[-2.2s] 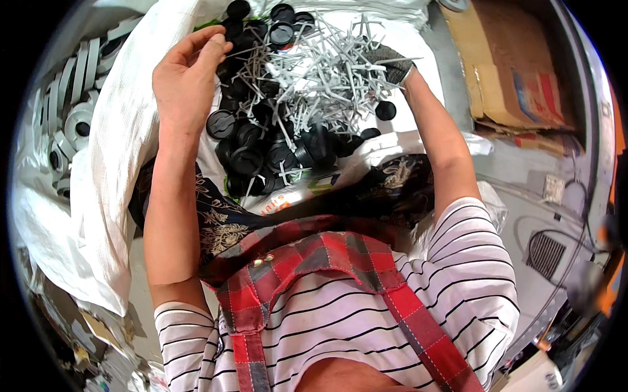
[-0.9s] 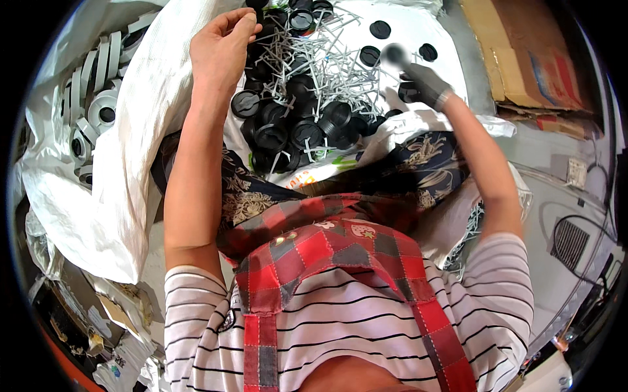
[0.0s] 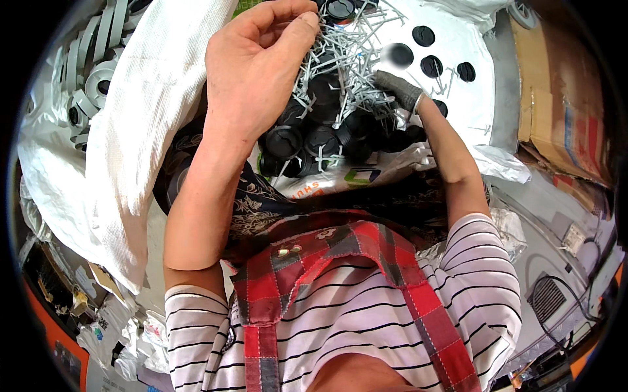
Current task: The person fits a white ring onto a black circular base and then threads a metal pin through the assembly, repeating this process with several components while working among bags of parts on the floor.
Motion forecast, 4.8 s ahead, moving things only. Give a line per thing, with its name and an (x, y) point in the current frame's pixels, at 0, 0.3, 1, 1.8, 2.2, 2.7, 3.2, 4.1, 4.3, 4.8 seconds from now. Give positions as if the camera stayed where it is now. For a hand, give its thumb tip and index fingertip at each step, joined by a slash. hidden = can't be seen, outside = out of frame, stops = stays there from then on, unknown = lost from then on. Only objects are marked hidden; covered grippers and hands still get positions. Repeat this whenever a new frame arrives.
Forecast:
bunch of grey pins: (359, 78) (359, 78) (358, 85) (366, 94) (366, 102) (367, 99) (420, 86) (473, 264) hidden hidden
left hand: (307, 18)/(308, 10) (297, 15)/(300, 7) (295, 12)/(302, 5) (293, 27)/(300, 18) (298, 26)/(305, 17) (297, 13)/(305, 14) outside (315, 9)/(311, 2) (290, 2)/outside (275, 6)/(279, 2)
right hand: (380, 75)/(372, 75) (384, 73)/(391, 76) (335, 82)/(365, 50) (353, 78)/(349, 68) (349, 87)/(346, 80) (376, 97)/(363, 97) (447, 80)/(434, 71) (487, 278)/(492, 273) (509, 223)/(512, 219) (338, 56)/(351, 52)

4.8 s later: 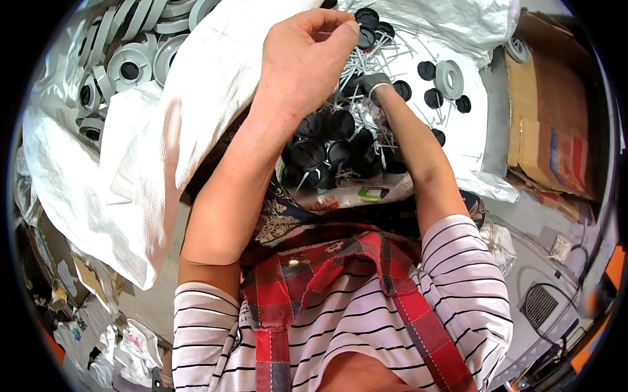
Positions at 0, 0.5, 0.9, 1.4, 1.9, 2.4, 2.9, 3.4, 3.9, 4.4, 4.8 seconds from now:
bunch of grey pins: (351, 73) (351, 73) (347, 85) (357, 86) (458, 118) (495, 203) (470, 282) hidden hidden hidden hidden
bunch of grey pins: hidden hidden hidden hidden hidden hidden (378, 123) (378, 123) (378, 123) (377, 132) (382, 139)
black round cap: (400, 91) (400, 91) (400, 91) (400, 91) (400, 91) (400, 91) (400, 91) (403, 90) (414, 95) stops
left hand: (354, 27)/(350, 25) (337, 18)/(339, 17) (330, 22)/(337, 22) (329, 20)/(335, 19) (325, 8)/(329, 6) (338, 13)/(340, 15) (343, 21)/(344, 21) (349, 27)/(348, 26) (359, 43)/(358, 42) (372, 36)/(372, 41) (370, 31)/(368, 36)
right hand: (355, 81)/(365, 79) (353, 93)/(372, 57) (345, 102)/(351, 73) (350, 83)/(363, 68) (446, 90)/(441, 81) (491, 160)/(483, 142) (491, 289)/(499, 284) (393, 94)/(394, 73) (375, 92)/(387, 77) (369, 130)/(369, 124) (381, 142)/(377, 133)

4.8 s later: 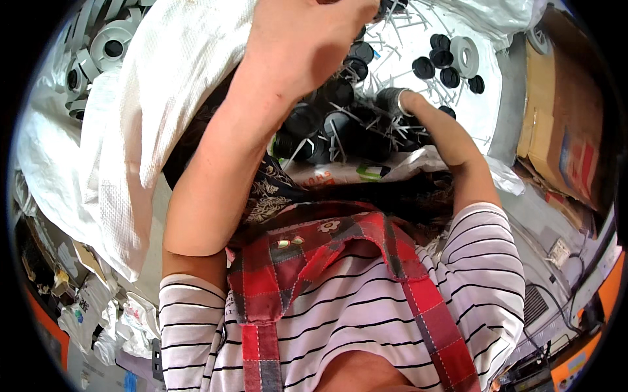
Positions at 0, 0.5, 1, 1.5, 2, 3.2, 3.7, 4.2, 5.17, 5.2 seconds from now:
bunch of grey pins: (385, 116) (453, 104) (481, 277) hidden hidden hidden hidden hidden hidden hidden
bunch of grey pins: hidden hidden hidden hidden hidden (383, 96) (361, 110) (354, 116) (410, 76) (416, 75)
left hand: outside/(374, 1) outside outside outside outside outside outside outside outside outside
right hand: (383, 115)/(380, 106) (469, 102)/(458, 93) (490, 282)/(494, 273) (386, 107)/(395, 80) (397, 105)/(399, 93) (402, 77)/(403, 71) (369, 112)/(386, 88) (356, 118)/(356, 110) (419, 80)/(415, 71) (424, 81)/(423, 71)

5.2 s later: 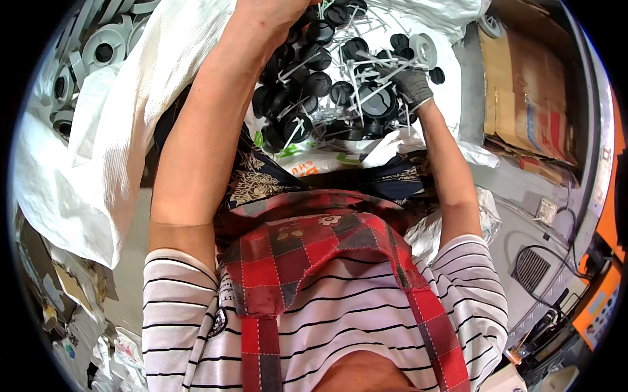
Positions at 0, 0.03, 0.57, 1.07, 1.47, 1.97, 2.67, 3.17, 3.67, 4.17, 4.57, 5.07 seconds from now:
bunch of grey pins: (378, 71) (383, 70) (468, 109) (474, 254) hidden hidden hidden hidden hidden hidden hidden hidden
bunch of grey pins: hidden hidden hidden hidden hidden (336, 118) (314, 124) (340, 114) (361, 95) (506, 215) hidden hidden
left hand: outside outside outside outside outside outside outside outside outside outside outside outside/(344, 0)
right hand: (386, 74)/(382, 66) (390, 73)/(389, 65) (474, 95)/(468, 100) (492, 251)/(494, 249) (398, 128)/(406, 113) (377, 98)/(387, 84) (317, 141)/(317, 121) (331, 117)/(340, 103) (355, 76)/(357, 66) (517, 200)/(524, 189) (480, 176)/(479, 175) (354, 96)/(374, 85)

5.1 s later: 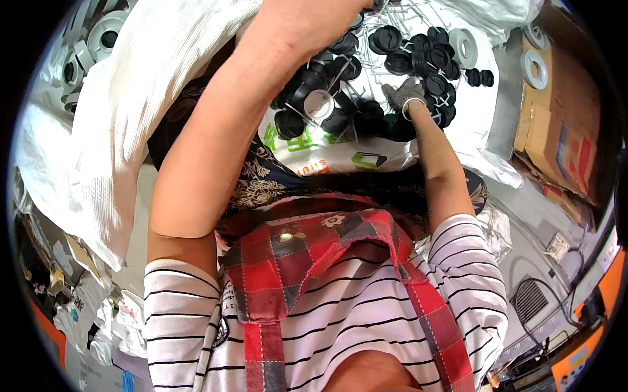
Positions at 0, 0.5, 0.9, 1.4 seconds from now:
left hand: outside outside outside outside/(396, 4)
right hand: (387, 88)/(410, 79) (358, 116)/(359, 101) (366, 84)/(375, 50) (378, 107)/(381, 83)

